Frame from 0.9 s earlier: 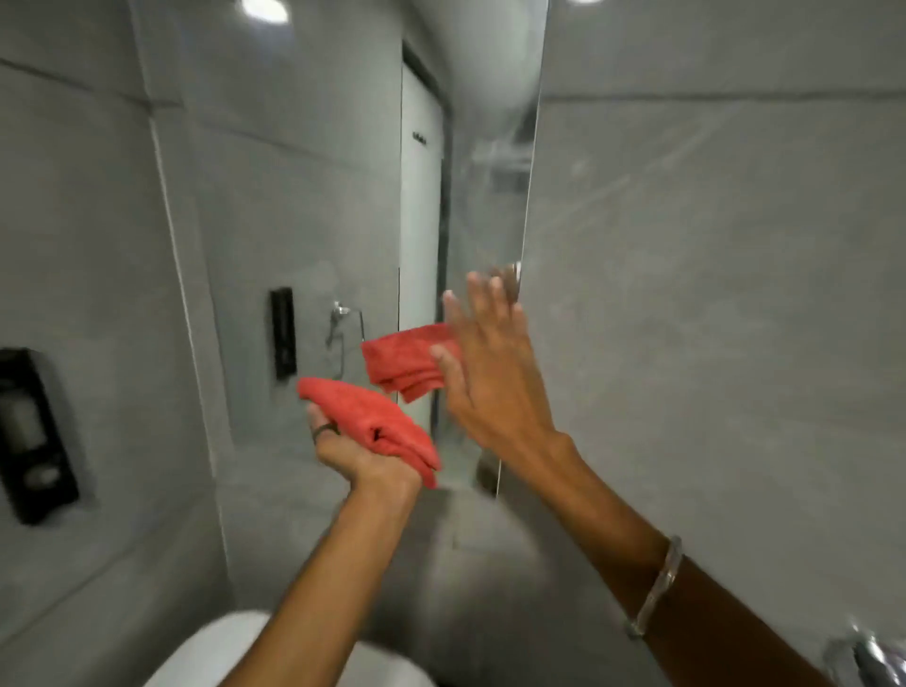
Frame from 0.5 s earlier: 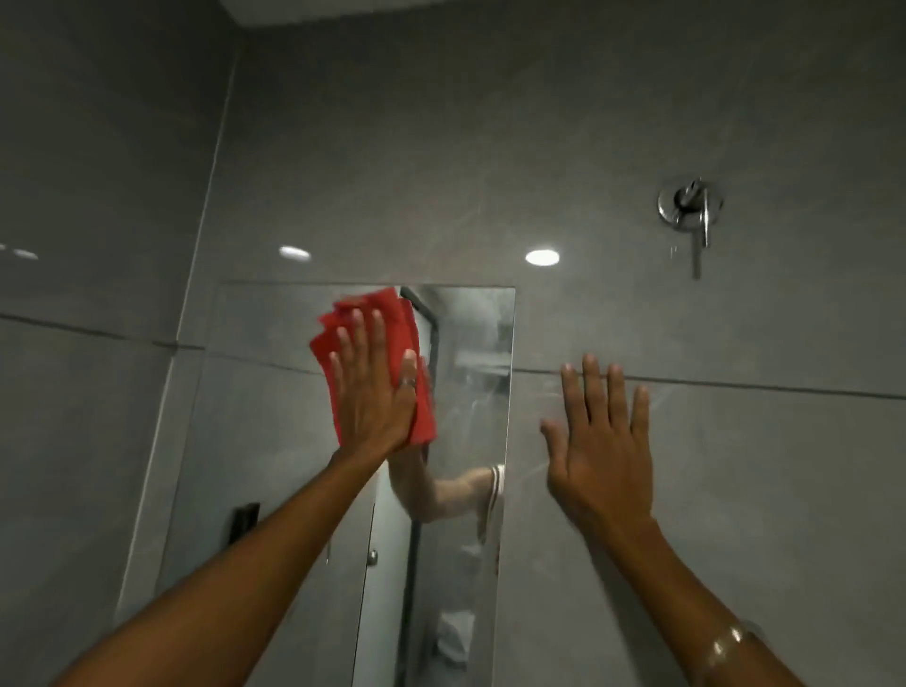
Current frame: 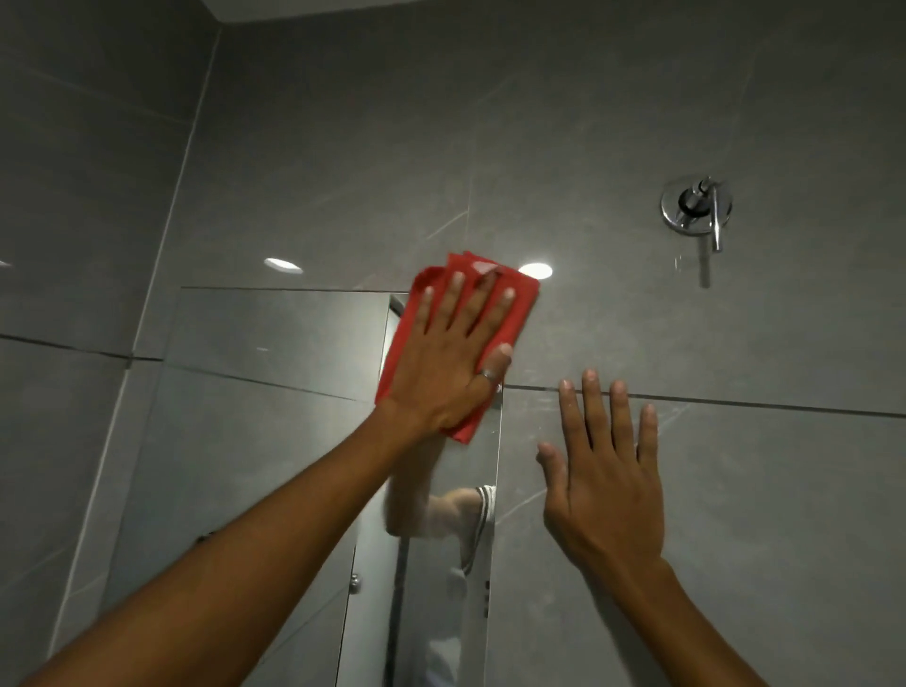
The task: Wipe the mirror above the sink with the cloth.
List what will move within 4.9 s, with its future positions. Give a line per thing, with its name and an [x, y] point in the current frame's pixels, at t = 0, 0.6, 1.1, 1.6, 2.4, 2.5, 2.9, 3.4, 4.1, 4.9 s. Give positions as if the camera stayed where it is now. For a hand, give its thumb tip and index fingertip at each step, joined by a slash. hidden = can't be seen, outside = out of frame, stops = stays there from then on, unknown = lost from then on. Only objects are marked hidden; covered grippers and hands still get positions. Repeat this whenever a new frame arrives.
red cloth: [456, 343] [381, 340] [458, 405] outside [446, 351] [424, 345] [317, 333] [207, 387] [131, 681] outside
left hand: [504, 346]/[495, 286] [424, 332]/[403, 280] [507, 411]/[488, 353] outside [478, 374]/[494, 320] [448, 373]/[471, 321] [331, 342]/[334, 293] [224, 373]/[195, 338] [156, 674]/[129, 621] outside/[441, 666]
right hand: [549, 441]/[575, 384] [550, 441]/[578, 383] [541, 470]/[572, 411] [534, 665]/[558, 593] [493, 448]/[524, 394] [490, 458]/[520, 402] [476, 485]/[519, 423] [467, 487]/[517, 421] [474, 590]/[514, 520] [532, 620]/[545, 543]

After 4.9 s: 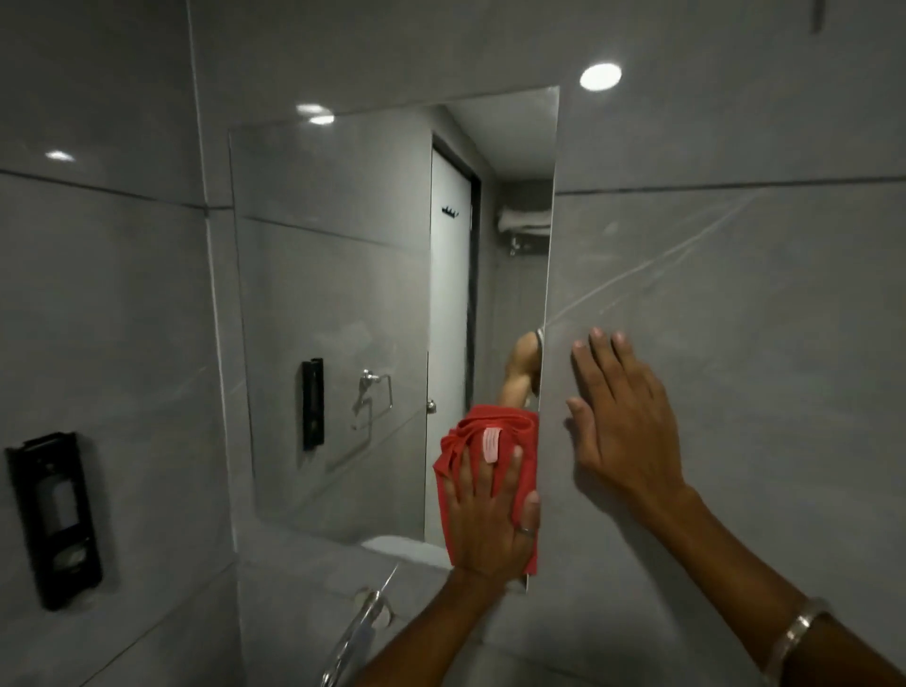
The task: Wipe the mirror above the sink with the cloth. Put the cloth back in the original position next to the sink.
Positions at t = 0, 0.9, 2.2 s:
red cloth: [490, 484] [501, 426] outside
left hand: [526, 486]/[502, 434] [521, 452]/[542, 397] outside
right hand: [575, 394]/[590, 340] [610, 479]/[627, 435] outside

